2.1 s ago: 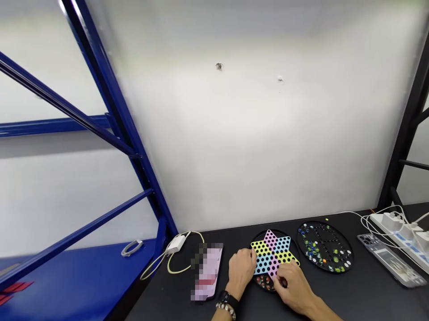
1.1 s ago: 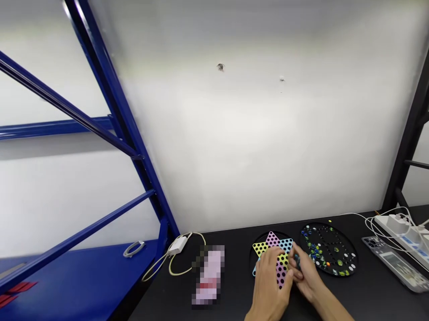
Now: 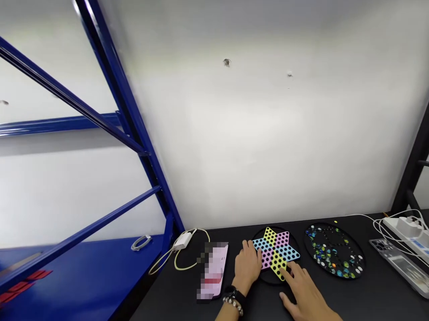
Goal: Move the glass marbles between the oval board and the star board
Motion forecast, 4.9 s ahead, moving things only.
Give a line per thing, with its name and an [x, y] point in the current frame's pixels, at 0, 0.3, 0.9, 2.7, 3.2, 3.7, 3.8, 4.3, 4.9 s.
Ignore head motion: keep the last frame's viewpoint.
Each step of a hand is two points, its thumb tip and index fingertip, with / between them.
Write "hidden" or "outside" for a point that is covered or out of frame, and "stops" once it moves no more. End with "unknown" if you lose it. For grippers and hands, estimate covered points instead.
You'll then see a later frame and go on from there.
left hand: [256, 249]/[253, 248] [256, 251]/[256, 251] [255, 250]/[255, 259] unknown
right hand: [284, 294]/[277, 272] [284, 297]/[277, 272] [285, 297]/[278, 271] [285, 279]/[284, 261] [285, 279]/[285, 261] [286, 277]/[284, 258] [284, 282]/[283, 255] [294, 267]/[292, 252] [350, 257]/[346, 257]

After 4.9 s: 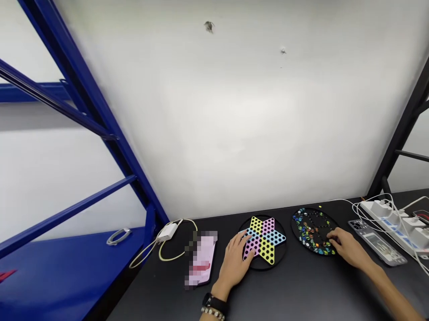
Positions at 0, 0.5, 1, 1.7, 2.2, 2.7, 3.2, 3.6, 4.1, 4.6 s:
teal glass marble: hidden hidden hidden hidden hidden [314, 295] [301, 277] [291, 264] hidden hidden
handful of light blue glass marbles: hidden hidden hidden [334, 229] hidden hidden hidden [292, 264] [303, 232] [310, 210]
left hand: [251, 249]/[252, 237] [252, 250]/[252, 237] [251, 250]/[252, 237] [251, 249]/[252, 237] [251, 250]/[251, 238] [265, 262]/[268, 252] [317, 313]/[311, 308] [304, 262]/[303, 261] [258, 244]/[261, 244] [259, 245]/[263, 248]
right hand: [331, 238]/[327, 238] [328, 240]/[336, 247] [325, 242]/[332, 253] [332, 225]/[332, 232] [311, 248]/[311, 248] [311, 235]/[311, 244] [314, 235]/[312, 243] [293, 244]/[289, 260] [301, 216]/[301, 218] [307, 201]/[304, 208]

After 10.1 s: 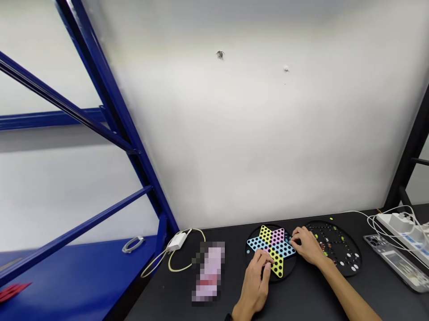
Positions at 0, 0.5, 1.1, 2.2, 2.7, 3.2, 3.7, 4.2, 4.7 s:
right hand: [292, 240]/[292, 245] [326, 229]/[322, 230] [322, 242]/[322, 244] [318, 240]/[316, 242] [324, 231]/[323, 231] [323, 230]/[323, 238] [311, 240]/[312, 244] [313, 228]/[316, 235] [319, 220]/[316, 227]

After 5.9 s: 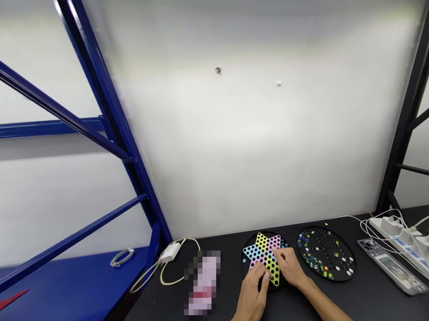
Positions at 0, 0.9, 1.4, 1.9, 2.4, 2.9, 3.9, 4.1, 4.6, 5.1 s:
right hand: [274, 248]/[286, 263] [287, 293]/[280, 263] [321, 262]/[319, 263] [327, 244]/[321, 242] [316, 266]/[319, 269] [315, 247]/[320, 259] [302, 246]/[305, 249] [299, 244]/[304, 248] [305, 226]/[308, 233] [300, 237]/[301, 232]

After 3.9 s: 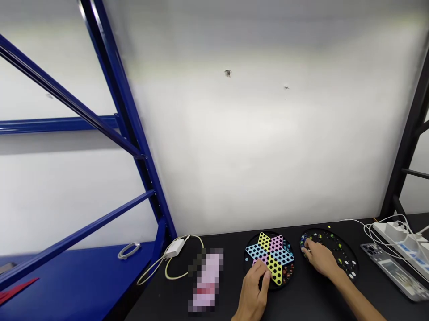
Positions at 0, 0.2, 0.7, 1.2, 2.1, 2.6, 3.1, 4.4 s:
handful of clear dark glass marbles: hidden hidden hidden hidden [321, 230] hidden hidden [281, 249]
left hand: [268, 269]/[270, 283] [269, 269]/[270, 284] [270, 270]/[271, 285] [269, 269]/[271, 284] [270, 271]/[272, 286] [267, 268]/[272, 284] [265, 268]/[271, 283] [257, 267]/[267, 279]
right hand: [303, 247]/[306, 250] [301, 244]/[305, 249] [307, 227]/[309, 235] [301, 239]/[303, 233] [318, 224]/[320, 232] [311, 235]/[312, 240] [316, 243]/[307, 236] [276, 231]/[274, 245]

